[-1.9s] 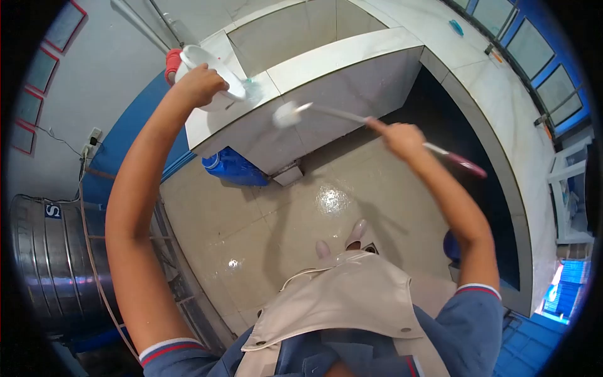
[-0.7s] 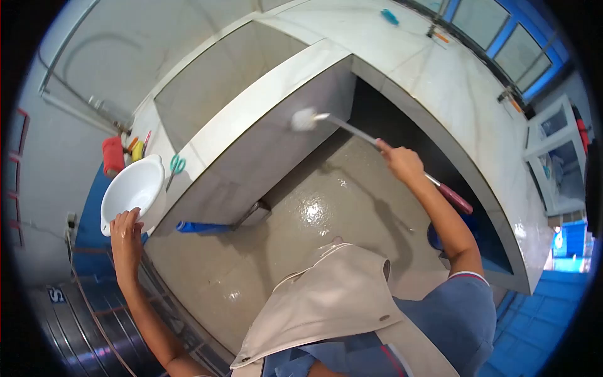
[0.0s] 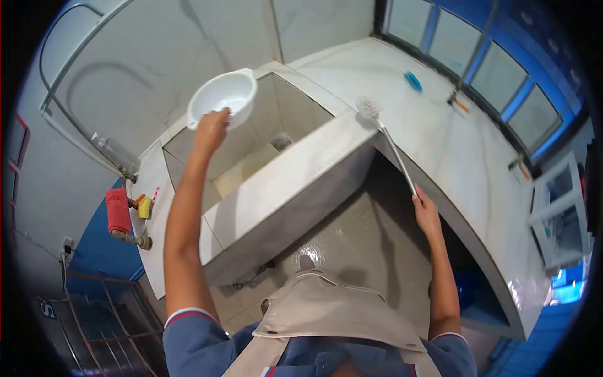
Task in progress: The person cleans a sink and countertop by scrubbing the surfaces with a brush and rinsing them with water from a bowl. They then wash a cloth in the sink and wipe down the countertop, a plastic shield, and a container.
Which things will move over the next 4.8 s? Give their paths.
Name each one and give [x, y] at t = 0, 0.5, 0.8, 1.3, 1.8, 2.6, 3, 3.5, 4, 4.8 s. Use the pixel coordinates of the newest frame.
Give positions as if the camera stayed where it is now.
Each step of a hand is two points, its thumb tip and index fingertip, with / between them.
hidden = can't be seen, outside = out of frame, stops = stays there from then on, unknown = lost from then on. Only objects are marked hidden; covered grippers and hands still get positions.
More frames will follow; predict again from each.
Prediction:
white plastic bowl: [223, 99] [224, 82] [217, 73] [213, 73] [219, 72] [158, 159] [157, 157] [144, 154] [137, 170] [158, 146]
long-handled scrub brush: [407, 177] [340, 89] [303, 76] [271, 96] [227, 133] [249, 165] [246, 154] [255, 150] [265, 148] [269, 116]
left hand: [227, 123]/[228, 114] [228, 99]/[231, 95] [223, 89]/[228, 84] [222, 85]/[227, 79] [236, 84]/[237, 79] [156, 174]/[160, 161] [150, 158]/[157, 149] [140, 164]/[143, 151] [135, 185]/[136, 173] [154, 159]/[157, 148]
right hand: [417, 196]/[418, 185] [350, 91]/[345, 84] [305, 77]/[297, 75] [275, 95]/[265, 93] [223, 132]/[217, 126] [236, 178]/[242, 178] [239, 156]/[238, 156] [254, 152]/[255, 153] [260, 153]/[263, 154] [261, 120]/[263, 120]

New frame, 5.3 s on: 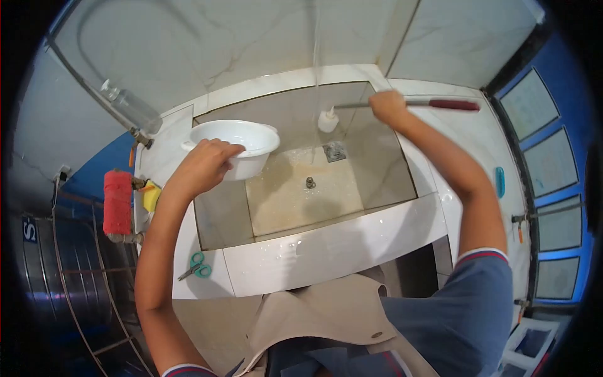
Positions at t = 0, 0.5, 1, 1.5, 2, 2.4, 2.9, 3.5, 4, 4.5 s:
white plastic bowl: [237, 148] [311, 99] [309, 87] [352, 178] [225, 205] [267, 137] [313, 112] [319, 116] [307, 94] [313, 91]
long-handled scrub brush: [396, 104] [400, 149] [457, 165] [454, 186] [356, 236] [445, 175] [435, 137] stops
left hand: [228, 164]/[240, 150] [308, 115]/[320, 108] [301, 108]/[318, 105] [320, 196]/[320, 198] [199, 233]/[197, 232] [248, 174]/[252, 175] [312, 139]/[315, 136] [324, 98]/[319, 94] [306, 123]/[306, 117] [253, 191]/[241, 174]
right hand: [379, 105]/[381, 105] [387, 154]/[386, 152] [437, 163]/[437, 162] [434, 192]/[435, 191] [334, 240]/[329, 233] [446, 182]/[445, 173] [349, 81]/[348, 82] [314, 68]/[311, 71] [317, 121]/[312, 106] [339, 115]/[332, 110]

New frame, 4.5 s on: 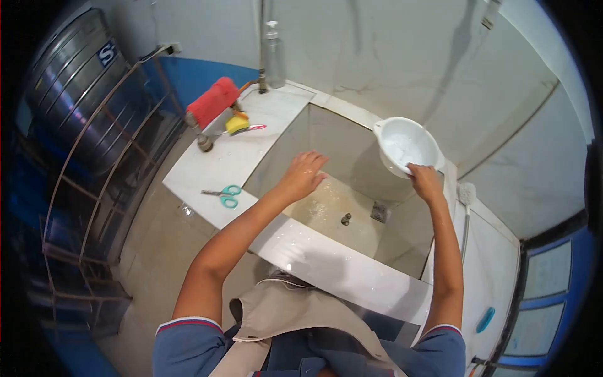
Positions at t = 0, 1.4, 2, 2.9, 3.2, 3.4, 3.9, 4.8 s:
white plastic bowl: [408, 147] [398, 131] [405, 144] [405, 154] [406, 149] [408, 149] [410, 146] [299, 108]
left hand: [325, 176]/[327, 158] [232, 187]/[220, 171] [236, 187]/[226, 171] unknown
right hand: [413, 175]/[410, 169] [415, 158]/[414, 150] [413, 170]/[410, 163] [415, 181]/[413, 173] [420, 178]/[417, 169] [421, 178]/[419, 169] [422, 174]/[420, 170] [319, 122]/[314, 124]

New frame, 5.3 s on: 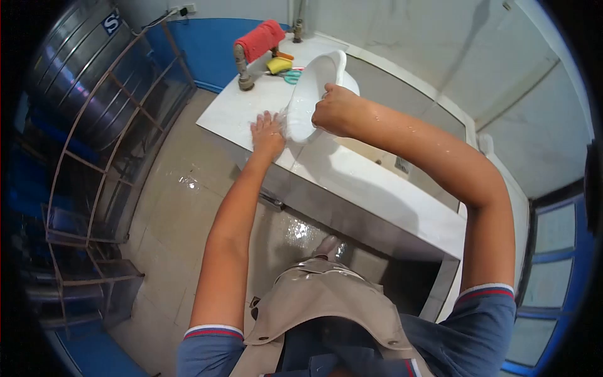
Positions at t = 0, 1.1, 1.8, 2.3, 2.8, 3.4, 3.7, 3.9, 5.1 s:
white plastic bowl: [316, 94] [506, 217] [505, 203] stops
red cloth: [260, 41] [262, 37] [427, 98] [429, 91] [424, 106] [429, 118] [419, 114] [407, 114] [418, 79]
left hand: [283, 134]/[278, 117] [260, 47]/[254, 52] [426, 68]/[421, 66] [448, 76]/[449, 70] [427, 86]/[420, 89] [436, 90]/[434, 94] [430, 90]/[430, 92] [427, 95]/[427, 97] [414, 65]/[415, 65]
right hand: [331, 127]/[331, 127] [497, 228]/[503, 218] [457, 66]/[452, 68] [443, 83]/[439, 86] [440, 83]/[437, 82] [449, 124]/[448, 124] [437, 96]/[434, 96] [444, 83]/[440, 83] [434, 69]/[438, 68]

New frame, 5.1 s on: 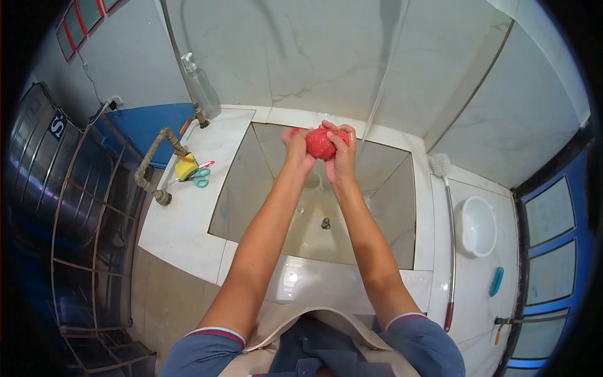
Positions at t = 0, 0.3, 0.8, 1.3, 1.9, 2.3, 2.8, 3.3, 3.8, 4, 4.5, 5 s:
red cloth: [320, 143] [324, 137] [322, 189] [296, 205] [93, 270] [76, 267] [65, 212] [66, 204] [56, 262] [61, 298] [62, 313] [97, 307]
left hand: [311, 126]/[314, 124] [325, 102]/[327, 110] [359, 218]/[351, 216] [319, 230]/[311, 228] [96, 283]/[100, 280] [63, 258]/[64, 255] [58, 213]/[60, 211] [58, 210]/[59, 210] [53, 270]/[51, 270] [62, 303]/[62, 305] [56, 309]/[58, 315] [93, 304]/[95, 311]
right hand: [327, 132]/[335, 125] [333, 124]/[324, 123] [309, 186]/[307, 189] [282, 199]/[283, 204] [85, 257]/[87, 257] [80, 264]/[86, 266] [65, 215]/[64, 212] [63, 207]/[64, 203] [57, 268]/[55, 267] [63, 299]/[64, 300] [55, 302]/[56, 307] [55, 288]/[54, 291]

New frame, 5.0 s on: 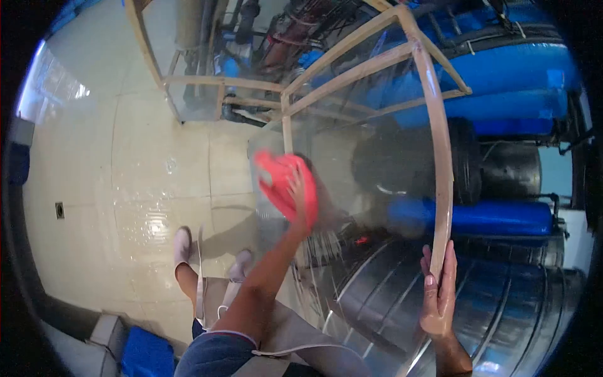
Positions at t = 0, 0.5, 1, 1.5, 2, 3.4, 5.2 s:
red cloth: [286, 186] [290, 171] [302, 180] [269, 173] [262, 144] [363, 337] [183, 81]
left hand: [305, 183]/[297, 168] [315, 157]/[298, 139] [336, 176]/[325, 154] [286, 164]/[278, 157] [277, 132]/[271, 122] [402, 344]/[394, 332] [195, 58]/[187, 60]
right hand: [432, 276]/[447, 242] [429, 275]/[453, 238] [438, 269]/[456, 238] [447, 262]/[472, 236] [460, 288]/[475, 268] [447, 264]/[458, 231] outside

